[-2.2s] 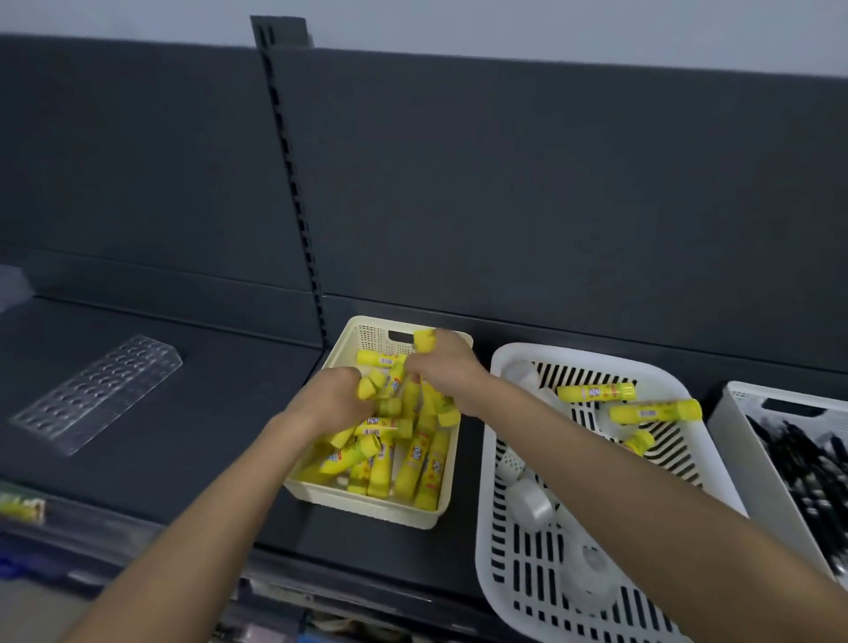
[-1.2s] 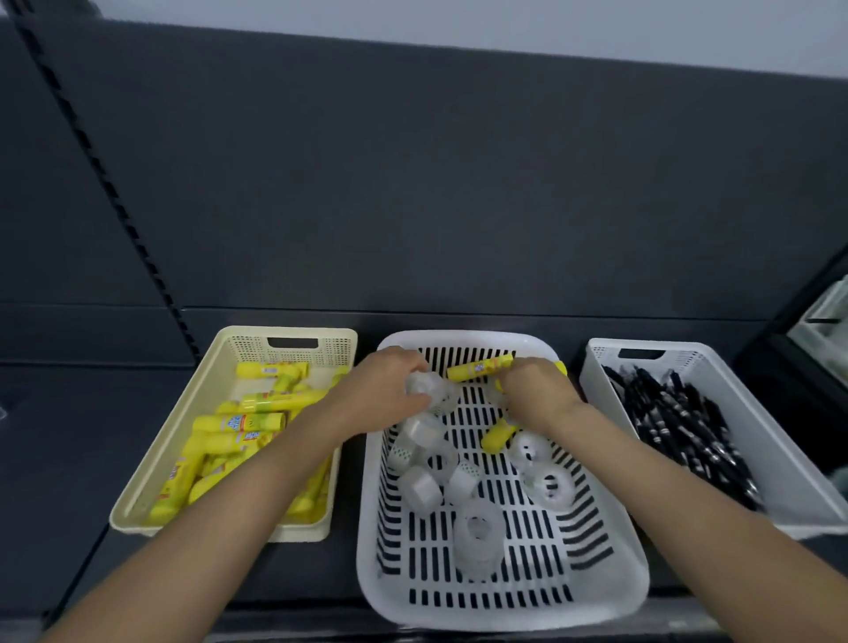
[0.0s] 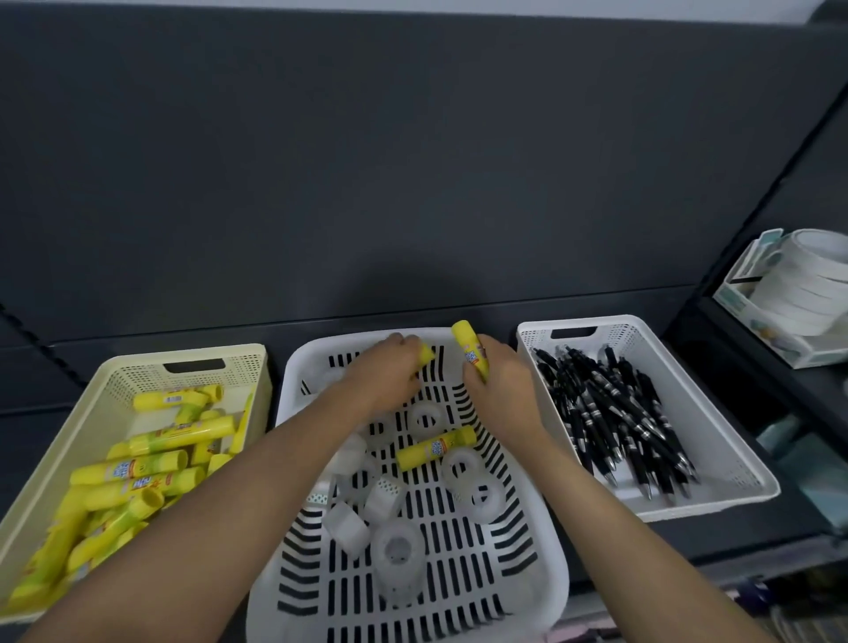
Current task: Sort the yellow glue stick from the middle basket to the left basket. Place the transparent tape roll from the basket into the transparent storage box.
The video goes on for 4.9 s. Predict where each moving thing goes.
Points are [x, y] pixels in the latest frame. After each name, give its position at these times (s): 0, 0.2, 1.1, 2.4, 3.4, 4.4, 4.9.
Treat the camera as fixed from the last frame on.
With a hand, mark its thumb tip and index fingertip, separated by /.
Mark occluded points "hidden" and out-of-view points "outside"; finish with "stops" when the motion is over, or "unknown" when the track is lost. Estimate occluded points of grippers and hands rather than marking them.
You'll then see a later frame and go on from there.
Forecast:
white slotted basket: [408, 491] [408, 491] [408, 491] [399, 490] [418, 489] outside hidden
yellow glue stick: [424, 354] [423, 427] [261, 365] hidden hidden hidden hidden
yellow glue stick: [469, 347] [468, 349] [342, 361] hidden hidden hidden hidden
yellow glue stick: [436, 448] [436, 448] [260, 396] hidden hidden hidden hidden
left hand: [412, 375]/[413, 358] [434, 438]/[427, 425] [274, 380]/[267, 377] [301, 431]/[299, 394] [266, 487]/[274, 430] unknown
right hand: [472, 361]/[474, 365] [471, 362]/[473, 365] [364, 367]/[360, 375] [436, 412]/[443, 384] [514, 412]/[507, 414] outside outside

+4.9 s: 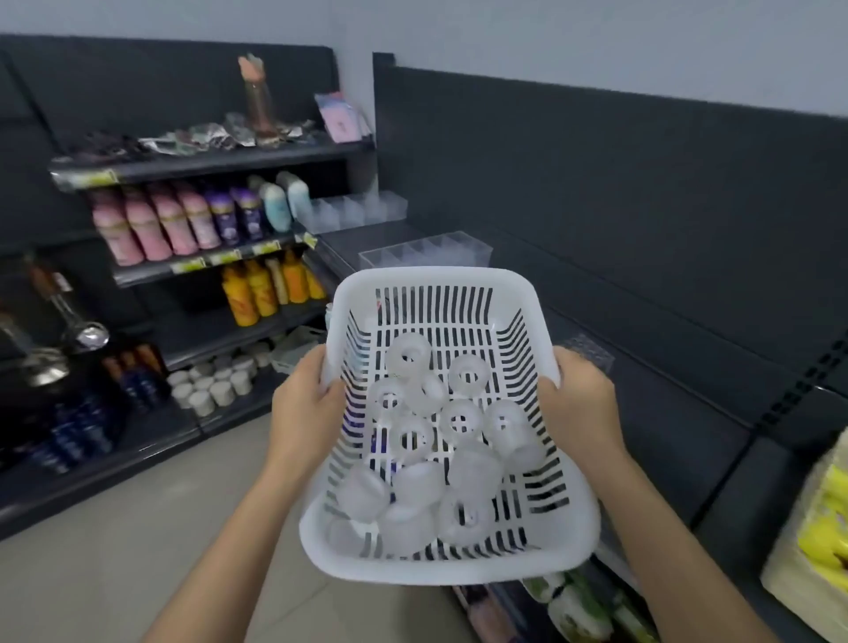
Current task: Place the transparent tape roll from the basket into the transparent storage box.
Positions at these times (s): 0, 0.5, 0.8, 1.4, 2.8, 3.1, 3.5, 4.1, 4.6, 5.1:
white slotted basket: [444, 424] [359, 311] [333, 284] [287, 230] [374, 229] [374, 233] stops
pair of clear tape rolls: hidden hidden hidden hidden [369, 187] [369, 187] [369, 187] [373, 195] [376, 201] [381, 201]
left hand: [334, 377]/[352, 355] [278, 279]/[291, 262] [259, 252]/[270, 236] [246, 194]/[258, 184] [367, 197]/[380, 196] [371, 202]/[381, 202] [377, 206]/[379, 208] [388, 222]/[413, 225] [388, 230]/[396, 222] [396, 228]/[399, 223]
right hand: [551, 372]/[533, 371] [434, 276]/[423, 278] [402, 253]/[391, 252] [349, 224]/[342, 225] [413, 229]/[409, 232] [412, 233]/[404, 232] [417, 235]/[419, 239] [404, 237]/[411, 237] [398, 234]/[396, 237] [395, 225]/[406, 222]

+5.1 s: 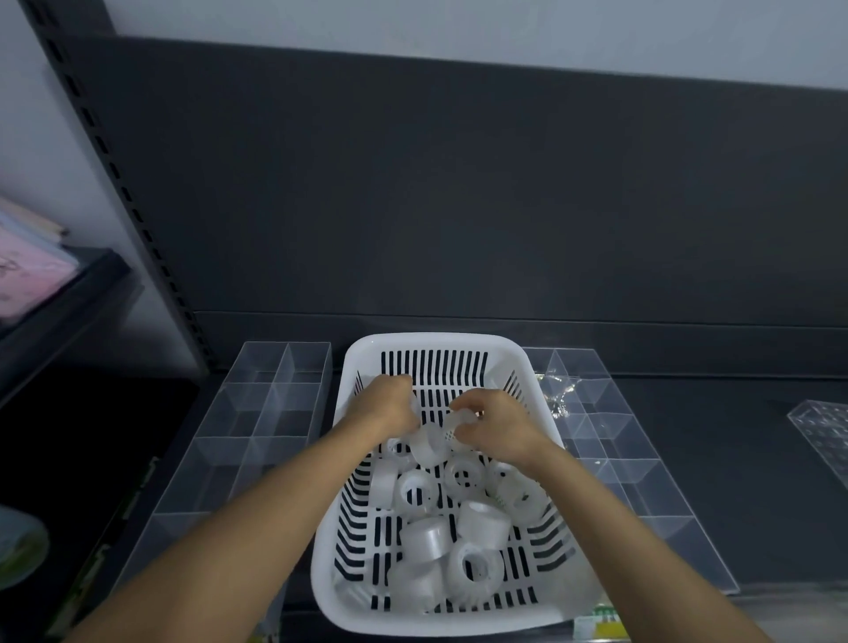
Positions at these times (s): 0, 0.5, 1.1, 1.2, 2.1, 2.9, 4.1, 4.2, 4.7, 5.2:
pair of clear tape rolls: [413, 408] [385, 368] [306, 344] [285, 333] [249, 353] [253, 365] stops
pair of clear tape rolls: [460, 427] [423, 442] [405, 383] [391, 369] [293, 336] [288, 352] [301, 365] stops
pair of clear tape rolls: [396, 448] [396, 448] [396, 448] [396, 448] [396, 448] [396, 448] [396, 448] [394, 470] [406, 463] [419, 457]
pair of clear tape rolls: [464, 476] [464, 476] [464, 476] [464, 476] hidden hidden hidden [448, 470] [457, 453] [469, 437]
left hand: [409, 417]/[407, 403] [399, 375]/[390, 353] [328, 359]/[325, 333] [306, 346]/[303, 320] [261, 371]/[267, 340] [248, 361]/[245, 328] [389, 443]/[399, 424] [399, 493]/[403, 455] [408, 483]/[430, 446] [418, 473]/[452, 428]
right hand: [459, 427]/[448, 401] [424, 454]/[411, 408] [396, 393]/[403, 364] [381, 375]/[391, 355] [289, 343]/[308, 326] [288, 363]/[295, 346] [434, 454]/[424, 422] [448, 471]/[438, 440] [456, 462]/[446, 434] [466, 441]/[465, 404]

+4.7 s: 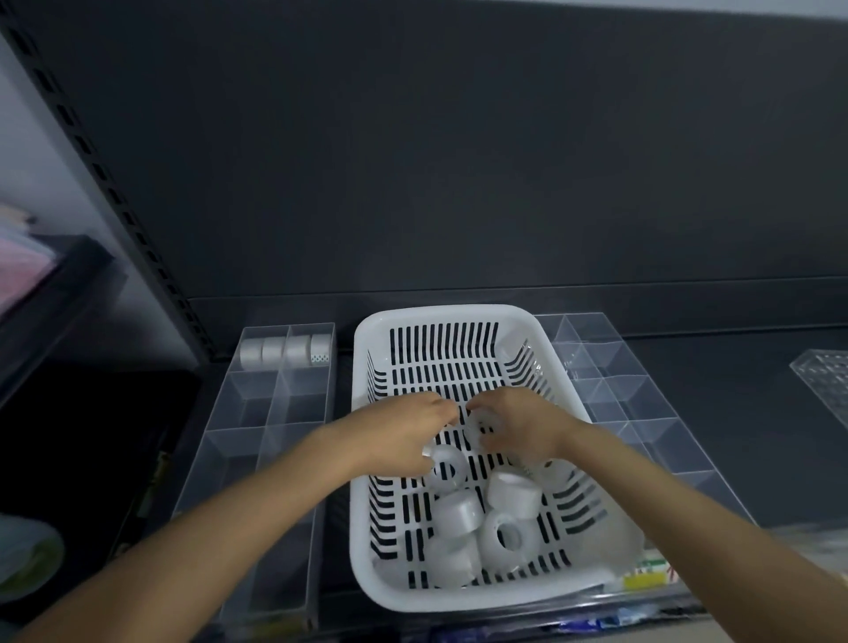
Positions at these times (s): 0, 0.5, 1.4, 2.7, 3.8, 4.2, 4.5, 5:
pair of clear tape rolls: [428, 440] [440, 433] [462, 461] [290, 349] [258, 394] [256, 397] stops
pair of clear tape rolls: [482, 427] [492, 410] [507, 375] [400, 368] [299, 358] [287, 380] [280, 391] [288, 399]
left hand: [434, 460]/[452, 421] [444, 449]/[473, 402] [463, 469]/[479, 448] [297, 367]/[289, 321] [264, 407]/[270, 365] [267, 413]/[269, 354] stops
right hand: [478, 435]/[464, 407] [487, 413]/[482, 376] [506, 364]/[506, 339] [405, 375]/[407, 349] [298, 372]/[312, 336] [298, 394]/[301, 375] [295, 402]/[298, 374] [309, 404]/[299, 359]

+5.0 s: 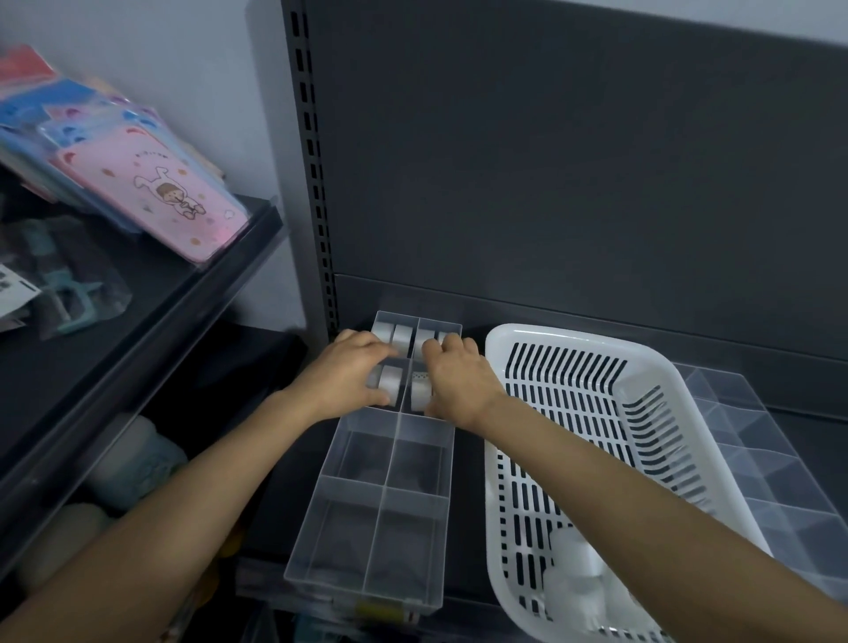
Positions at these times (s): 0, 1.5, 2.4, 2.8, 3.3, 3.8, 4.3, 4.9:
pair of clear tape rolls: hidden [586, 548] [659, 534] [592, 450] [574, 420] [562, 409] [570, 445] [570, 456]
pair of clear tape rolls: hidden [670, 507] [661, 469] [634, 481] [608, 469] [639, 433] [624, 440] [621, 443]
left hand: [393, 395]/[401, 344] [592, 569]/[618, 530] [676, 565]/[680, 522] [605, 479]/[599, 435] [588, 447]/[578, 399] [574, 432]/[565, 367] [570, 463]/[584, 418] [552, 462]/[562, 448]
right hand: [433, 399]/[429, 354] [635, 508]/[624, 474] [685, 423]/[660, 409] [648, 467]/[597, 425] [587, 469]/[578, 443] [626, 435]/[617, 387] [611, 442]/[609, 425] [616, 446]/[609, 415]

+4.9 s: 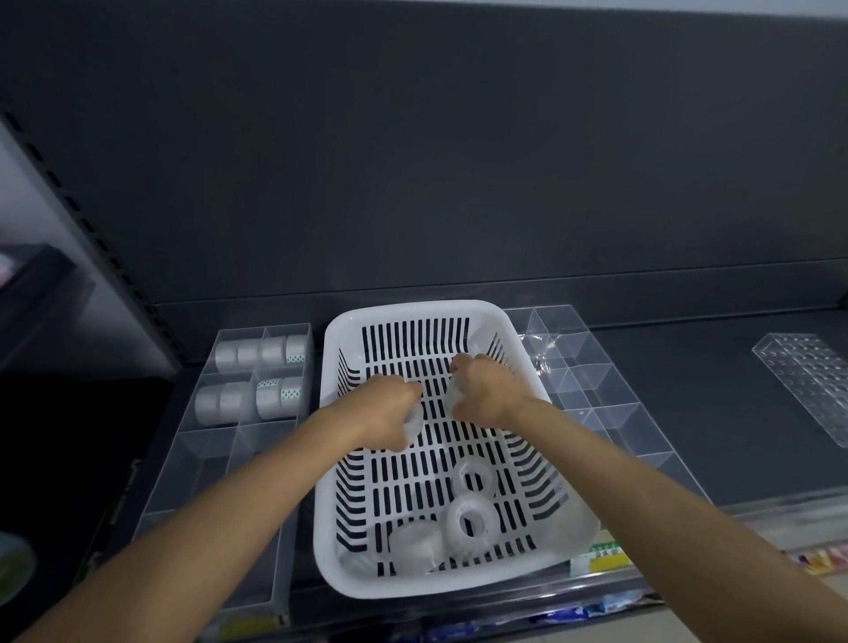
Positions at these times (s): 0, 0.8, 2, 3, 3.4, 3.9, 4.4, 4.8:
pair of clear tape rolls: [412, 419] [417, 403] [198, 417] [210, 467] stops
pair of clear tape rolls: [454, 394] [454, 393] [255, 401] [247, 462] [264, 457] stops
clear tape roll: [416, 548] [416, 548] [416, 548] [416, 548] [416, 548] [416, 548] [418, 528] [415, 468]
clear tape roll: [473, 477] [473, 477] [473, 477] [473, 477] [473, 477] [473, 477] [476, 461] [484, 456]
left hand: [401, 430]/[407, 414] [421, 428]/[425, 384] [216, 442]/[227, 391] [223, 485]/[223, 412] [234, 467]/[240, 411] [398, 508]/[412, 463] [420, 547]/[449, 502] [425, 485]/[432, 453]
right hand: [460, 398]/[454, 372] [444, 405]/[452, 376] [253, 419]/[255, 393] [266, 468]/[246, 414] [260, 447]/[248, 380] [457, 472]/[438, 426] [471, 470]/[452, 438] [488, 474]/[456, 430]

